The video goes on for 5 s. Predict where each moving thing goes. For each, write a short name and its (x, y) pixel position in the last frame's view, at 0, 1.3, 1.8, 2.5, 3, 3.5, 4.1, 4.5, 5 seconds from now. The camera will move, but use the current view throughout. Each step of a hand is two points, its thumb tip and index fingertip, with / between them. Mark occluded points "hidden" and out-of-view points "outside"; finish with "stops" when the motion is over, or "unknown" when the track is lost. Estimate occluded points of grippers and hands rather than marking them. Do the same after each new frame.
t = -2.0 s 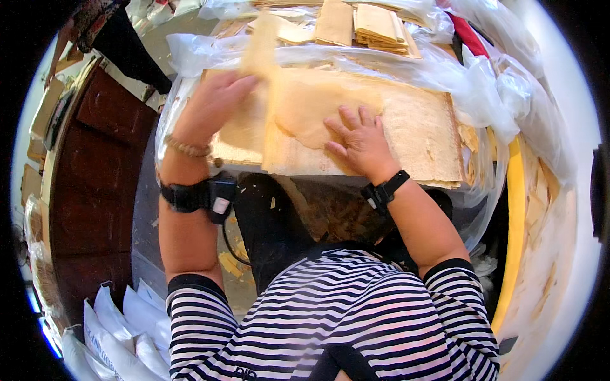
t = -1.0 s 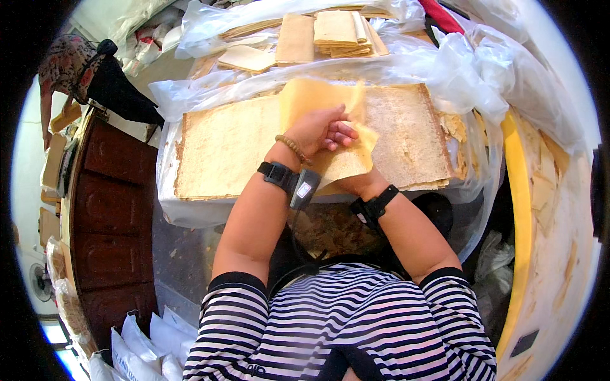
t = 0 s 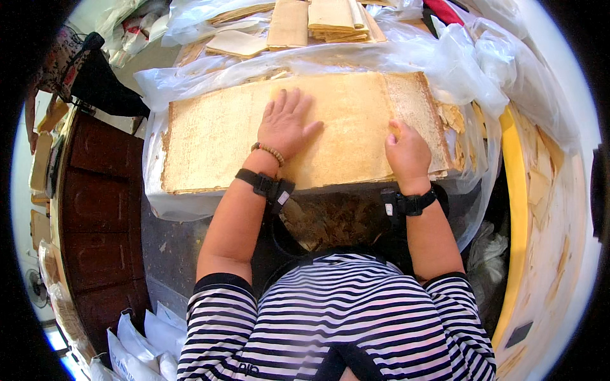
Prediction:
thin yellow sheet with a rough brown end: (343, 129) (312, 158) (286, 153) (247, 130) (240, 128) (248, 131) (303, 155) (305, 151) (302, 148)
left hand: (319, 121)/(307, 94) (225, 158)/(220, 132) (279, 195)/(286, 182) (230, 153)/(236, 152) (256, 168)/(237, 142) (251, 176)/(257, 154) (286, 126)/(282, 124) (297, 116)/(292, 115) (285, 104)/(281, 105)
right hand: (392, 135)/(395, 120) (383, 192)/(364, 199) (333, 220)/(320, 218) (278, 163)/(265, 133) (275, 158)/(267, 129) (298, 163)/(276, 141) (326, 179)/(300, 163) (322, 179)/(298, 163) (317, 178)/(295, 160)

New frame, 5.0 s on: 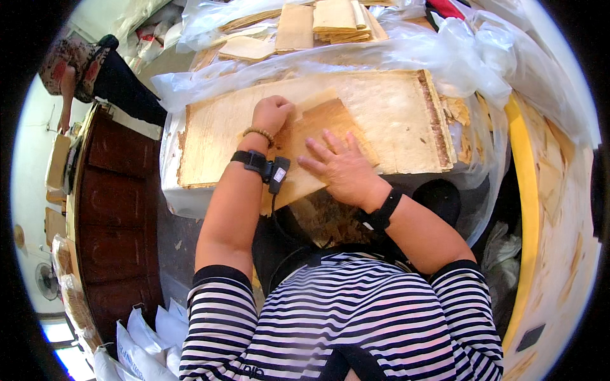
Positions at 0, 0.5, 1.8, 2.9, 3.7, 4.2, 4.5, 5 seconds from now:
thin yellow sheet with a rough brown end: (311, 145) (315, 143) (300, 151) (301, 153) (299, 154) (295, 155) (302, 154) (297, 154)
left hand: (294, 103)/(291, 105) (324, 101)/(314, 106) (233, 171)/(229, 178) (281, 114)/(283, 115) (259, 132)/(257, 130) (241, 117)/(244, 115) (280, 121)/(282, 120) (219, 113)/(221, 111)
right hand: (325, 173)/(303, 156) (325, 174)/(306, 158) (333, 173)/(305, 155) (334, 179)/(305, 155) (318, 191)/(286, 162) stops

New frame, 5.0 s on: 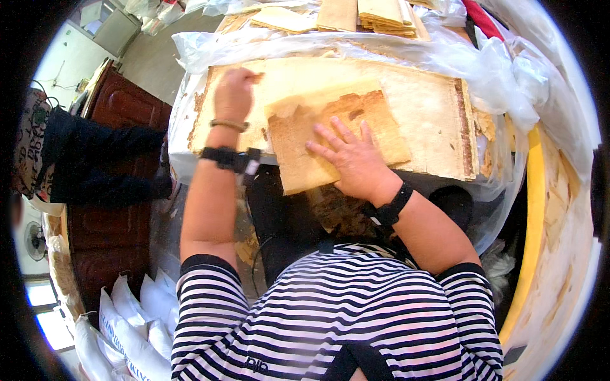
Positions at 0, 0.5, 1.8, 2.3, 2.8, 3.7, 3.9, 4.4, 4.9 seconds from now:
thin yellow sheet with a rough brown end: (335, 136) (338, 134) (330, 114) (329, 113) (328, 113) (304, 18) (292, 22) stops
long pale yellow sheet with brown edges: (329, 76) (329, 76) (329, 76) (329, 76) (329, 76) (329, 76) (329, 76) (329, 76) (373, 114)
left hand: (246, 81)/(248, 78) (288, 167)/(312, 149) (291, 117)/(267, 93) (352, 154)/(346, 112) (304, 131)/(307, 105) (317, 24)/(306, 12) (403, 123)/(411, 105) (418, 166)/(434, 154) (424, 135)/(430, 127)
right hand: (338, 174)/(311, 142) (346, 163)/(322, 136) (378, 110)/(395, 123) (375, 111)/(391, 104) (351, 136)/(356, 102) (434, 132)/(429, 126) (494, 136)/(485, 128) (499, 145)/(487, 140) (480, 143)/(472, 142)

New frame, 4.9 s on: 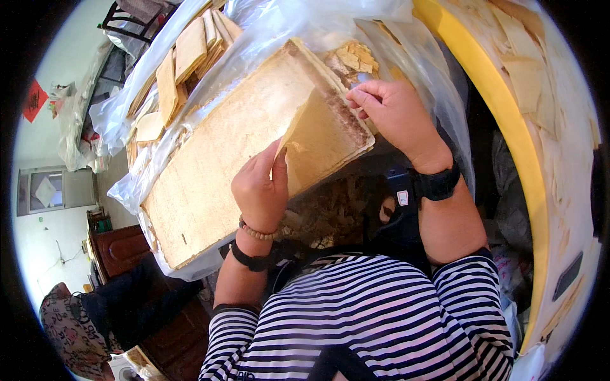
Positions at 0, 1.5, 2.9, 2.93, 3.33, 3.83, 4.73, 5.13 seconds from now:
long pale yellow sheet with brown edges: (250, 152) (229, 168) (227, 168) (228, 167) (219, 164) (194, 167) (211, 168) (226, 168)
left hand: (281, 151)/(278, 139) (269, 198)/(247, 181) (258, 235)/(247, 224) (257, 234)/(247, 223) (241, 235)/(226, 226) (231, 234)/(213, 221) (179, 216)/(179, 208) (187, 214)/(187, 206)
right hand: (356, 90)/(353, 93) (274, 107)/(267, 97) (246, 176)/(260, 182) (243, 179)/(256, 187) (219, 183)/(230, 185) (205, 158)/(211, 160) (199, 161)/(207, 158) (216, 176)/(224, 162)

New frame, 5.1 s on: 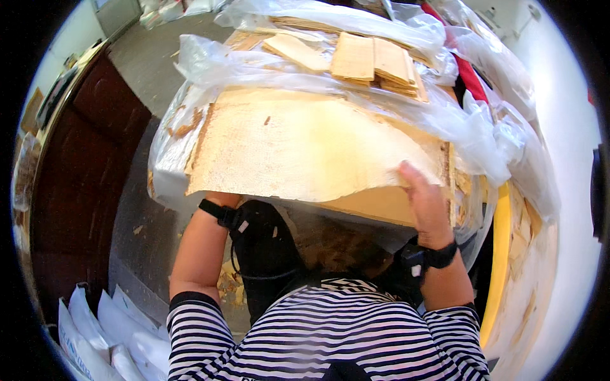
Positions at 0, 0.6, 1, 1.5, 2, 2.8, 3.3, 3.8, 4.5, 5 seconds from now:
long pale yellow sheet with brown edges: (310, 148) (339, 138) (308, 163) (302, 162) (305, 158) stops
left hand: (262, 144)/(264, 137) (264, 149)/(265, 142) (199, 159)/(203, 151) (204, 152)/(200, 165) (207, 143)/(205, 148) (209, 126)/(203, 132) (218, 106)/(219, 103) (215, 103)/(213, 106) (218, 110)/(216, 115) (211, 113)/(212, 122)
right hand: (408, 166)/(400, 161) (437, 156)/(432, 137) (402, 197)/(387, 203) (276, 153)/(272, 136) (268, 154)/(267, 132) stops

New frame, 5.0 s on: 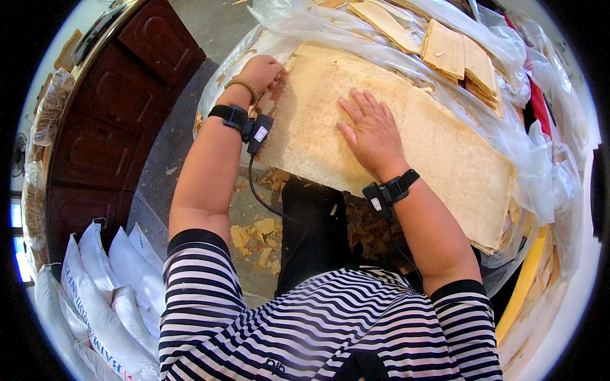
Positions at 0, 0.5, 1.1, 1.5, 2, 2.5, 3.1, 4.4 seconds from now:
long pale yellow sheet with brown edges: (381, 139) (383, 140) (381, 139) (384, 140) (382, 141) (381, 141) (396, 151) (426, 163)
left hand: (283, 64)/(282, 74) (290, 67)/(284, 72) (288, 71)/(280, 79) (277, 74)/(277, 85) (283, 91)/(274, 91) (214, 79)/(211, 78) (278, 52)/(276, 50) (293, 122)/(315, 113)

